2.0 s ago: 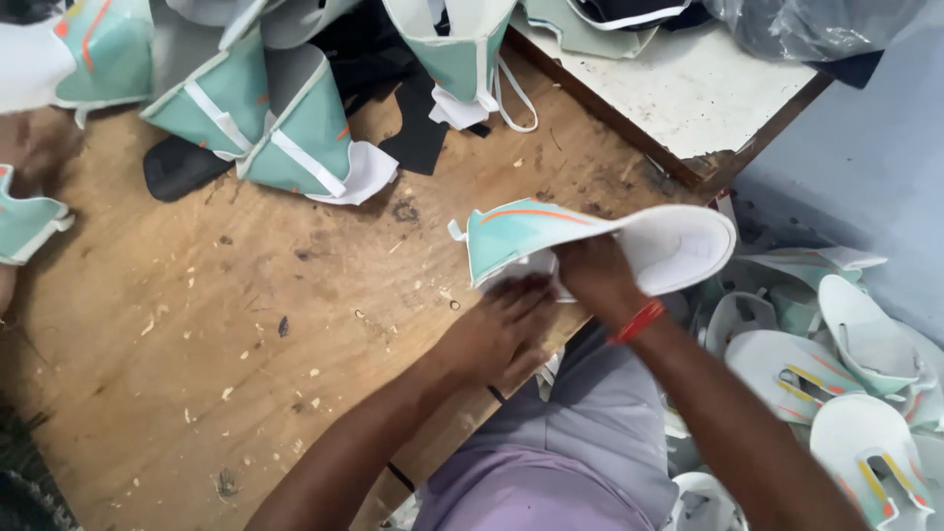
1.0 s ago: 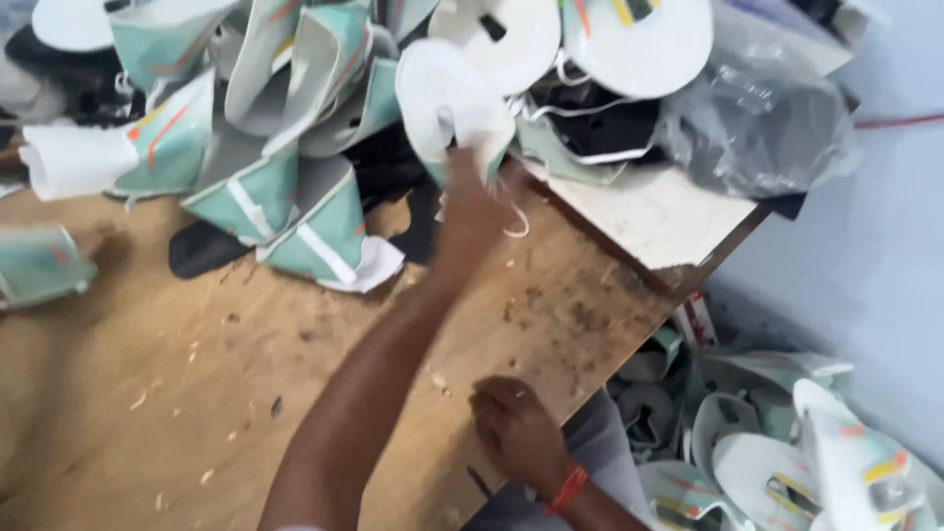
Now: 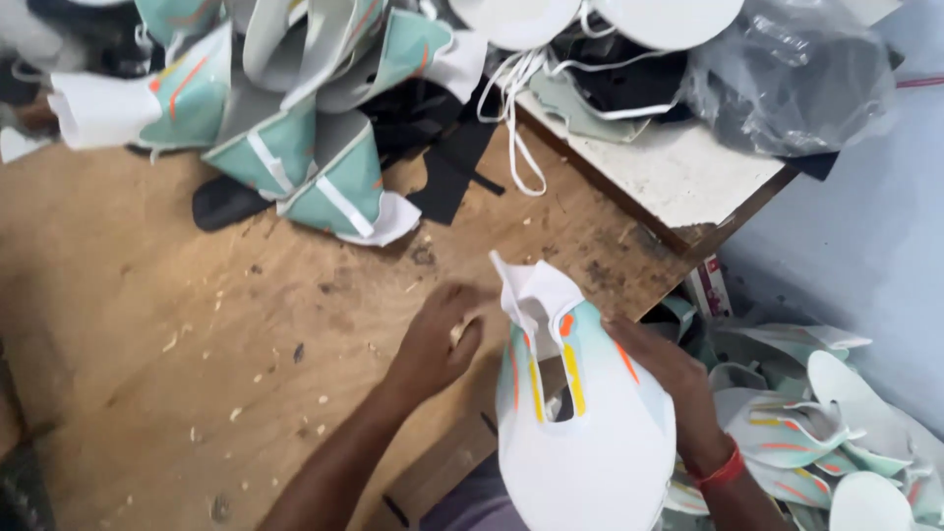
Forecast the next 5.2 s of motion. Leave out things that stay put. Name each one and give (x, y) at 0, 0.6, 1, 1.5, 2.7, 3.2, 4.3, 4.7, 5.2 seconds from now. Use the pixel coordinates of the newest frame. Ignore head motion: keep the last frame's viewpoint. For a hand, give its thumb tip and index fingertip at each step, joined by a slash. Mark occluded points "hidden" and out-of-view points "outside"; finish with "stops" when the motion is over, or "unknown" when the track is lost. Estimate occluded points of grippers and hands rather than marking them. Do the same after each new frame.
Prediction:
mint and white shoe upper: (575, 406) (541, 333) (496, 283) (515, 262) (574, 257) (583, 255) (556, 272) (554, 262) (591, 250)
left hand: (486, 339)/(501, 301) (514, 244)/(537, 229) (526, 321)/(534, 303) (527, 295)/(530, 289) (549, 308)/(554, 285) (546, 287)/(556, 254) (555, 284)/(565, 271) (556, 311)/(548, 286) (549, 325)/(550, 291)
right hand: (618, 372)/(611, 328) (605, 325)/(584, 285) (569, 325)/(577, 316) (544, 375)/(536, 318) (574, 291)/(574, 282) (572, 295)/(574, 270) (567, 286)/(569, 276) (525, 278)/(528, 254) (550, 289)/(552, 273)

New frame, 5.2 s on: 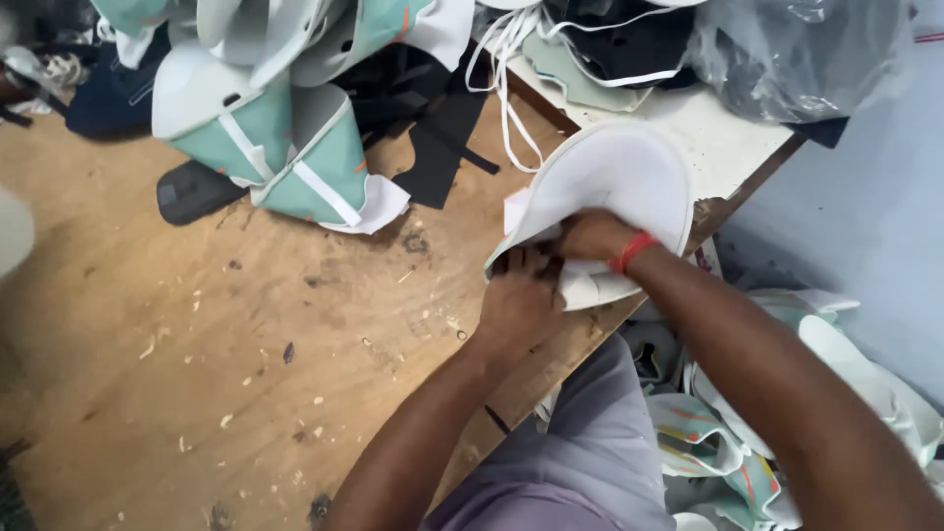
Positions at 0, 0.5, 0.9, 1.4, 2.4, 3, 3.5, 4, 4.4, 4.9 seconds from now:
mint and white shoe upper: (597, 207) (576, 263) (582, 246) (546, 194) (583, 246) (563, 218) (578, 277) (580, 274) (554, 249) (490, 250)
left hand: (559, 291)/(557, 253) (560, 274)/(565, 243) (558, 293)/(568, 270) (538, 241)/(543, 223) (562, 231)/(567, 219) (549, 256)/(549, 238) (585, 259)/(598, 241) (572, 290)/(602, 261) (564, 277)/(565, 242) (512, 256)/(522, 236)
right hand: (550, 250)/(550, 231) (563, 269)/(556, 245) (571, 269)/(573, 257) (577, 298)/(559, 254) (585, 284)/(576, 251) (573, 280)/(564, 243) (583, 277)/(560, 242) (593, 275)/(584, 250) (535, 306)/(542, 260) (539, 265)/(528, 248)

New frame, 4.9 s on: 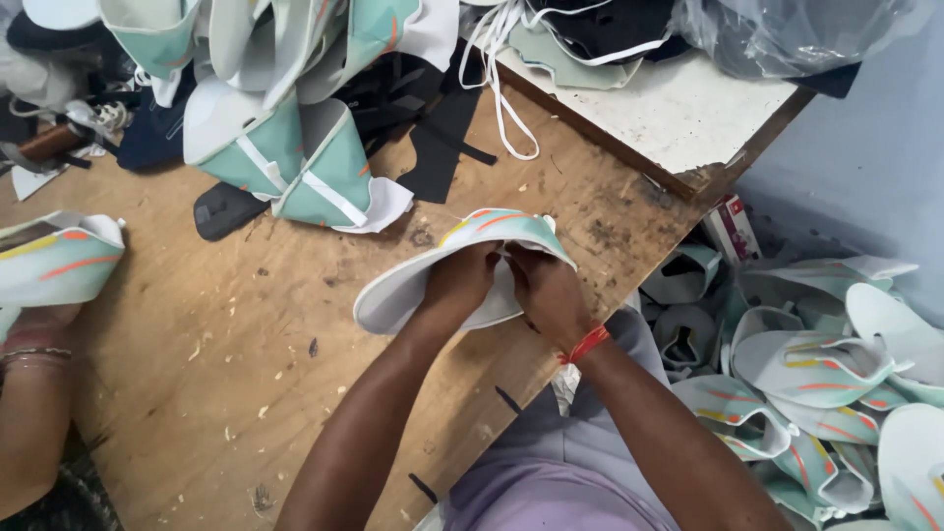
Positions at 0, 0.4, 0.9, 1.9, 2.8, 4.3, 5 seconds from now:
mint and white shoe upper: (469, 254) (471, 259) (485, 271) (492, 259) (484, 259) (573, 257) (573, 258)
left hand: (493, 259)/(502, 239) (487, 254)/(489, 241) (509, 266)/(515, 245) (503, 301)/(506, 268) (541, 278)/(532, 244) (511, 308)/(517, 266) (537, 345)/(523, 290)
right hand: (514, 265)/(502, 249) (520, 287)/(517, 255) (533, 277)/(527, 256) (512, 326)/(518, 265) (559, 244)/(550, 220) (536, 270)/(526, 243) (533, 261)/(519, 235)

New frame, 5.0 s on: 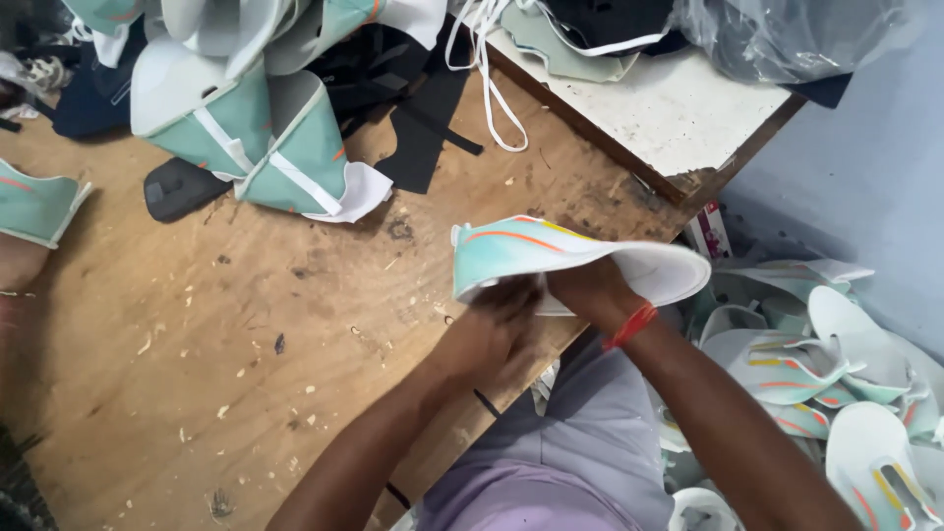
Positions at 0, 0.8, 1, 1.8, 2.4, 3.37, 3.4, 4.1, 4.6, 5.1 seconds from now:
mint and white shoe upper: (572, 261) (728, 264) (890, 469) stops
mint and white shoe upper: hidden outside outside outside (503, 276) (553, 203) (551, 205) (542, 241) (563, 187) (541, 215)
left hand: (538, 351)/(526, 294) (615, 262)/(625, 242) (682, 151)/(702, 128) outside (525, 376)/(537, 351) (517, 247)/(516, 225) (516, 246)/(516, 222) (530, 268)/(530, 244) (543, 284)/(535, 246) (543, 297)/(532, 269)
right hand: (538, 265)/(525, 237) (497, 366)/(486, 353) (526, 297)/(518, 280) (543, 299)/(561, 270) (584, 284)/(572, 241) (559, 249)/(558, 231) (557, 250)/(557, 234) (544, 253)/(544, 238) (533, 227)/(515, 213) (528, 264)/(531, 262)

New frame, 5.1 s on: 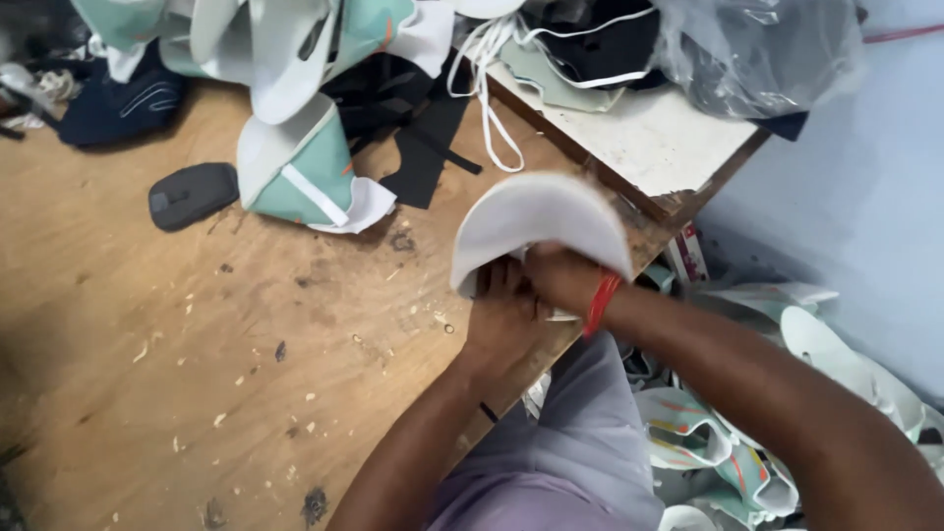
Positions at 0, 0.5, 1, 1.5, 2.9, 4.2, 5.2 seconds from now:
mint and white shoe upper: (538, 229) (541, 280) (556, 274) (501, 223) (567, 276) (504, 283) (513, 264)
left hand: (542, 304)/(531, 278) (546, 294)/(541, 263) (554, 277)/(556, 273) (503, 281)/(518, 258) (569, 285)/(581, 259) (525, 290)/(533, 255) (515, 295)/(526, 262)
right hand: (528, 274)/(529, 272) (551, 283)/(547, 262) (549, 282)/(542, 264) (553, 301)/(534, 259) (554, 308)/(545, 269) (554, 298)/(548, 271) (554, 295)/(547, 262)

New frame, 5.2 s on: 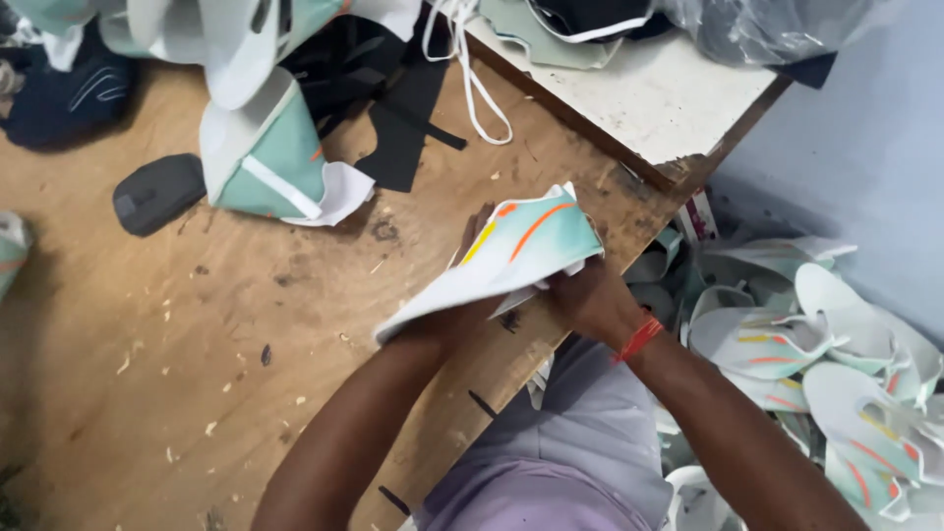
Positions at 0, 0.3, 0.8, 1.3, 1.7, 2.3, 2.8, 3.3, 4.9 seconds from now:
mint and white shoe upper: (499, 258) (485, 266) (500, 270) (574, 272) (581, 255) (577, 261) (570, 265) (579, 275) hidden
left hand: (501, 293)/(512, 256) (502, 299)/(511, 258) (552, 343)/(554, 304) (552, 309)/(534, 246) (520, 290)/(521, 248) (516, 283)/(529, 245) (534, 332)/(514, 277) (544, 382)/(526, 323) outside
right hand: (544, 288)/(536, 253) (525, 323)/(520, 272) (543, 306)/(535, 271) (552, 347)/(538, 336) (545, 262)/(533, 245) (529, 252)/(523, 227) (541, 318)/(529, 291) (522, 277)/(515, 248) (530, 342)/(525, 330)

